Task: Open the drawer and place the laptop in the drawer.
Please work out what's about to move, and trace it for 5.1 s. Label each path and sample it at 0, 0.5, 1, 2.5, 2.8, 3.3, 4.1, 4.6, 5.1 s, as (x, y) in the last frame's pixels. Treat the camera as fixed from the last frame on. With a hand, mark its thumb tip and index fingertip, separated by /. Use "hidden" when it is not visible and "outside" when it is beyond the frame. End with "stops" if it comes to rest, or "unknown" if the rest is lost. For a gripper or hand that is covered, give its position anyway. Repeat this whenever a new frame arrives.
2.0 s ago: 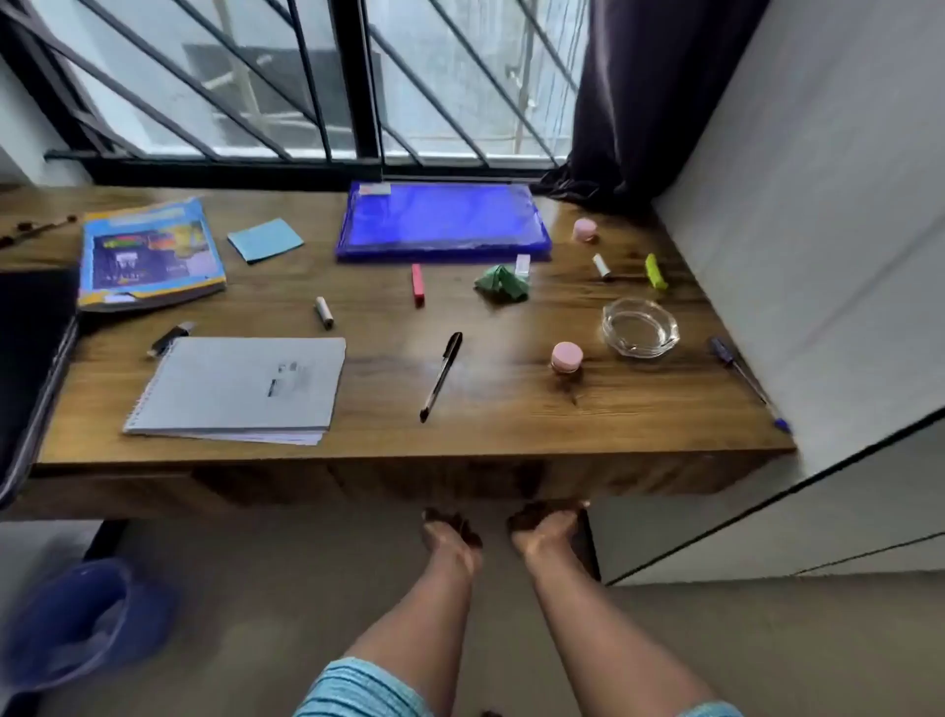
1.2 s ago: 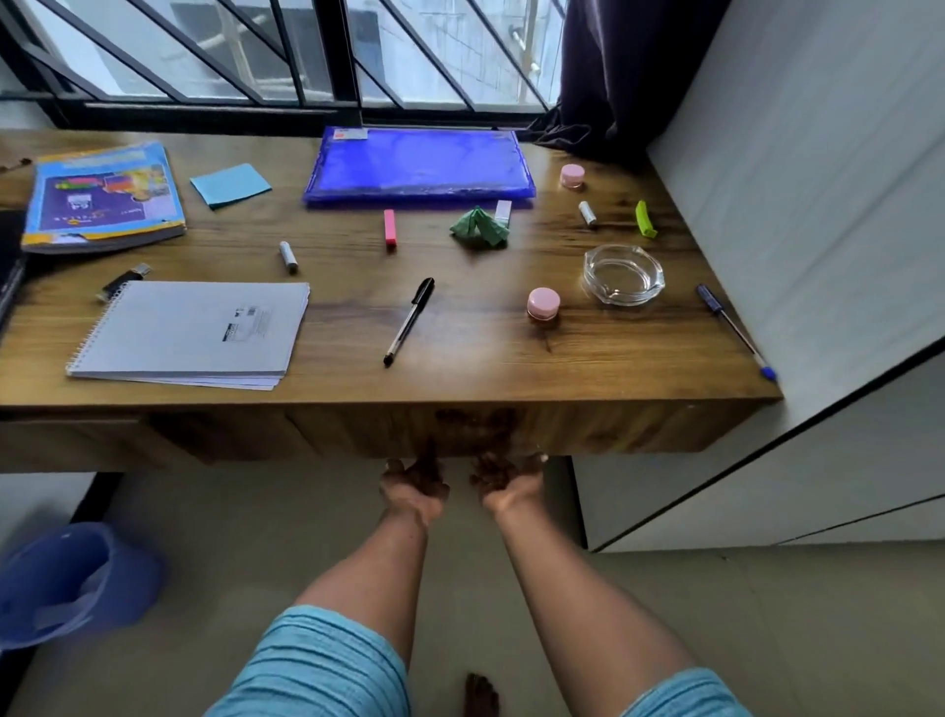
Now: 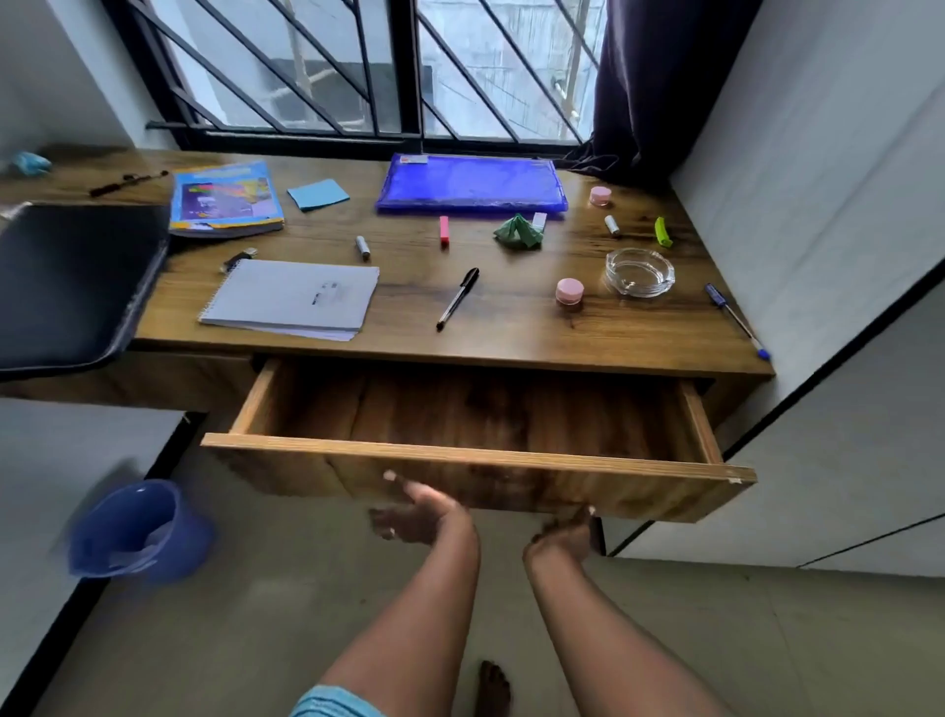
wooden drawer: (480, 441) (481, 453) (476, 505) (497, 563) stops
black zippered laptop case: (66, 285) (66, 285) (66, 285) (66, 285) (66, 285) (66, 285) (43, 284) outside outside
left hand: (387, 479)/(379, 503) (427, 475)/(424, 465) (404, 587)/(410, 563) (219, 700)/(231, 683) outside outside outside outside outside
right hand: (584, 509)/(564, 504) (462, 495)/(477, 458) (461, 596)/(462, 615) (272, 639)/(273, 658) (40, 537)/(75, 524) outside (25, 391)/(28, 350) outside outside

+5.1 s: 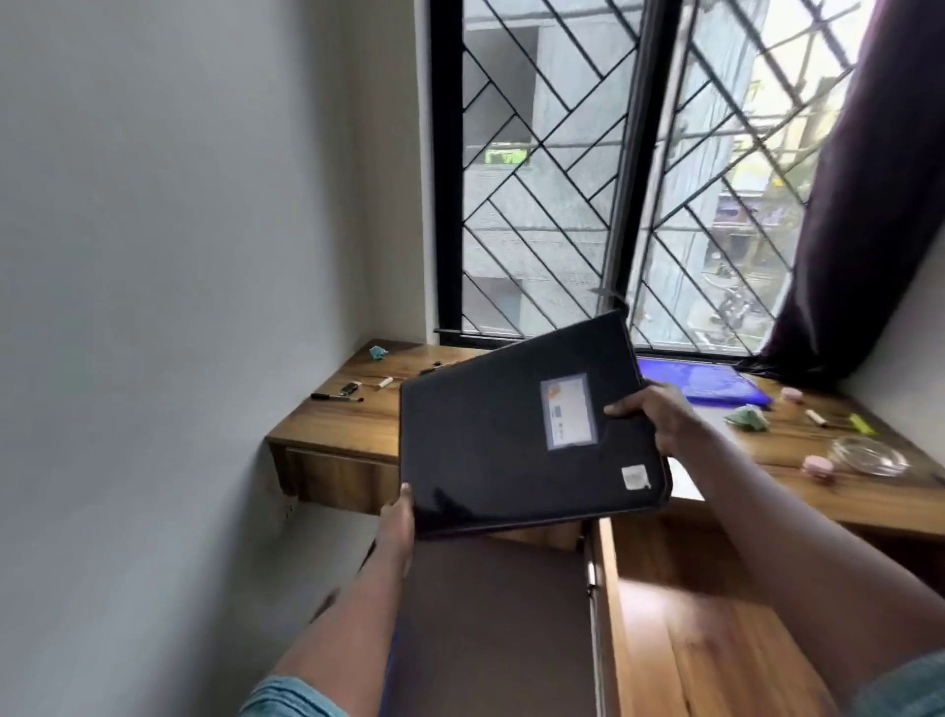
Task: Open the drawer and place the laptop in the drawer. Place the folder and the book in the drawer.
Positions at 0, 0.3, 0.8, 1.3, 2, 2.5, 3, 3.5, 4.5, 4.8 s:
black zippered laptop case: (532, 436) (647, 526) (849, 662) (798, 638) (738, 604) (728, 605) (731, 598) (743, 593) stops
left hand: (399, 484)/(409, 512) (513, 524)/(509, 539) (696, 611)/(679, 614) (732, 637)/(650, 595) (667, 595)/(613, 555) (711, 641)/(655, 572) (707, 648)/(680, 587) (685, 619)/(669, 619) (529, 464)/(528, 446) (559, 407)/(559, 396)
right hand: (612, 423)/(611, 401) (755, 502)/(740, 493) outside (913, 677)/(895, 670) (827, 621)/(847, 609) (817, 618)/(843, 606) (790, 635)/(802, 601) (717, 642)/(712, 606) (555, 454)/(565, 446) (588, 412)/(599, 413)

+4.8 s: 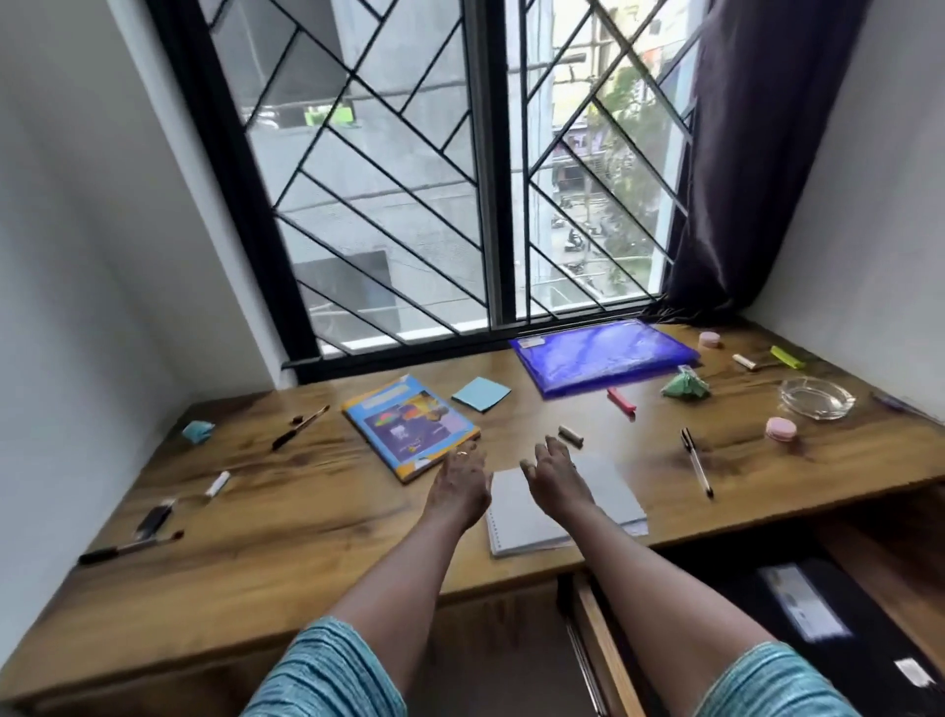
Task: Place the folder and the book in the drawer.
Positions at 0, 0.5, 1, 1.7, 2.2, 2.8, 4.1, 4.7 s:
purple plastic folder: (602, 356) (602, 356) (599, 354) (564, 281) (563, 312) (595, 501) (801, 643) (766, 637)
left hand: (487, 466)/(481, 445) (512, 386)/(508, 389) (549, 366)/(539, 375) (517, 336)/(529, 344) (468, 391)/(467, 406) (501, 599)/(461, 566) outside/(678, 700) outside/(689, 678)
right hand: (528, 461)/(539, 451) (587, 386)/(592, 384) (581, 374)/(581, 375) (587, 290)/(587, 273) (619, 343)/(627, 336) (696, 557)/(721, 544) (890, 697)/(916, 683) (853, 675)/outside

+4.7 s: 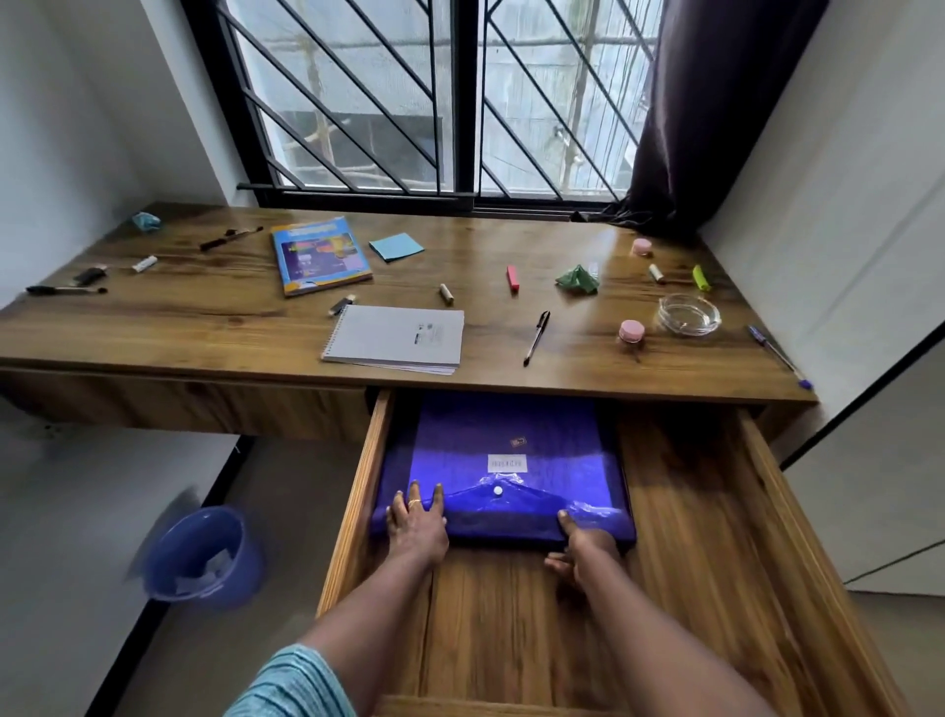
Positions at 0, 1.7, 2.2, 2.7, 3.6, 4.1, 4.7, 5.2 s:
purple plastic folder: (506, 470) (494, 505) stops
colorful blue and orange book: (320, 256) (320, 256) (320, 256) (321, 261) (232, 242) (316, 317) (521, 473) (504, 445)
left hand: (442, 517)/(435, 480) (167, 359)/(168, 348) (257, 259)/(261, 270) (307, 267)/(310, 278) (190, 265)/(208, 250) (260, 334)/(258, 353) (442, 476)/(431, 471) (432, 440)/(419, 435)
right hand: (557, 510)/(561, 546) (243, 335)/(274, 344) (301, 253)/(329, 252) (330, 253)/(359, 249) (282, 201)/(288, 210) (335, 302)/(361, 285) (598, 507)/(588, 495) (560, 459)/(583, 460)

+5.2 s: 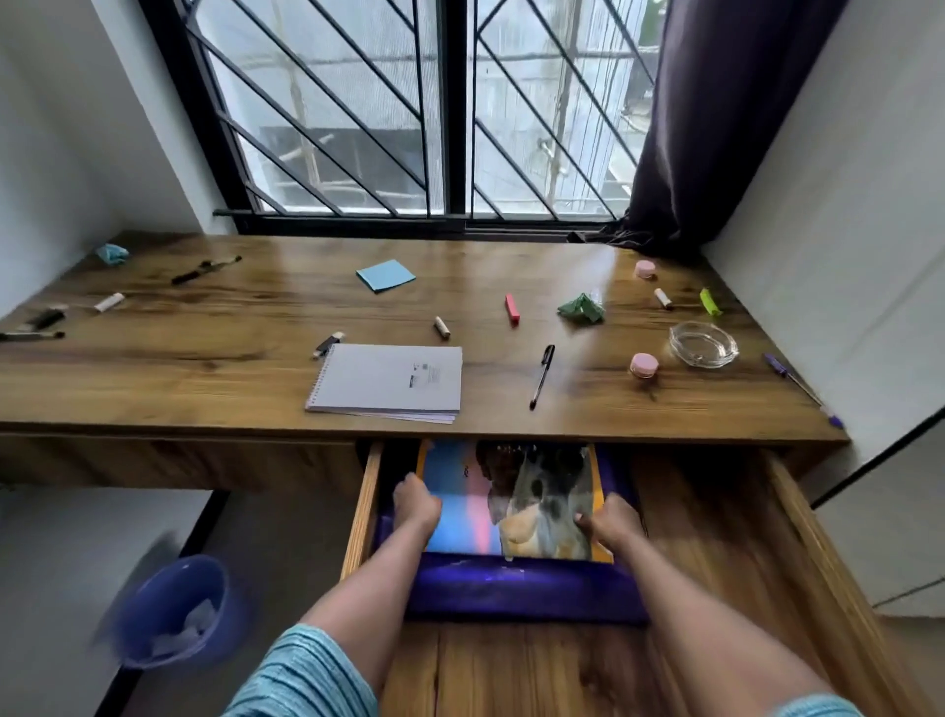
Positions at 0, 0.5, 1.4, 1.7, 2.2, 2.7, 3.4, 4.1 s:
spiral notepad with white back and black cover: (387, 380) (387, 380) (404, 370) (437, 343) (610, 440) (700, 569) (695, 523) (706, 526)
left hand: (432, 498)/(417, 490) (370, 403)/(362, 383) (337, 360)/(330, 365) (404, 315)/(394, 317) (583, 451)/(549, 454) (682, 609)/(677, 588) (677, 534)/(668, 529) (461, 501)/(438, 489)
right hand: (574, 514)/(599, 513) (500, 439)/(506, 412) (433, 426)/(451, 406) (483, 407)/(482, 384) (678, 465)/(673, 438) (756, 578)/(760, 564) (748, 594)/(722, 508) (596, 499)/(598, 493)

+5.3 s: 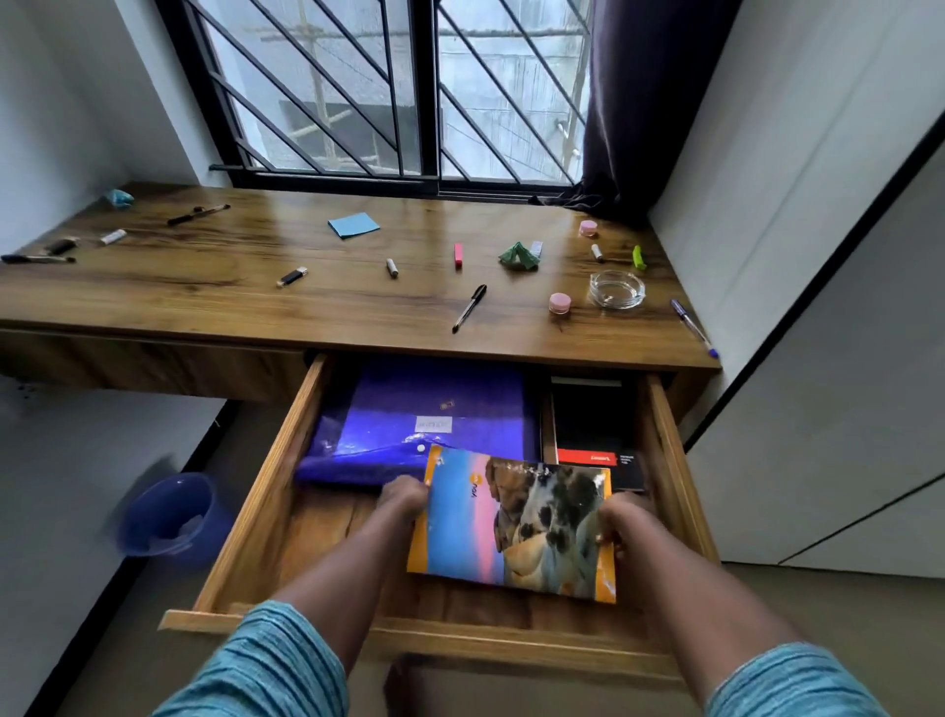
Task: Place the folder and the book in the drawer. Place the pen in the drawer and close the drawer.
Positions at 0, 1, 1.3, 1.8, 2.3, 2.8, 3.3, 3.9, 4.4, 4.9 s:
colorful blue and orange book: (514, 522) (578, 550) stops
black-capped pen: (470, 308) (470, 308) (470, 308) (470, 308) (470, 308) (473, 296) (457, 332) (386, 541) (384, 538) (368, 581)
blue-capped pen: (694, 328) (694, 328) (694, 328) (694, 328) (694, 328) (686, 320) (609, 333) (439, 536) (431, 583) hidden
left hand: (432, 488)/(413, 503) (447, 533)/(441, 532) (329, 491)/(339, 486) (341, 402)/(352, 395) (457, 309)/(449, 312) (459, 304)/(460, 307) (453, 357)/(448, 360) (387, 560)/(383, 556) (386, 551)/(380, 550) (305, 477)/(306, 475)
right hand: (605, 524)/(601, 529) (573, 535)/(581, 540) (420, 511)/(434, 509) (438, 427)/(452, 424) (649, 338)/(645, 341) (688, 320)/(687, 322) (607, 351)/(610, 347) (438, 542)/(440, 548) (428, 540)/(430, 537) (348, 460)/(351, 458)

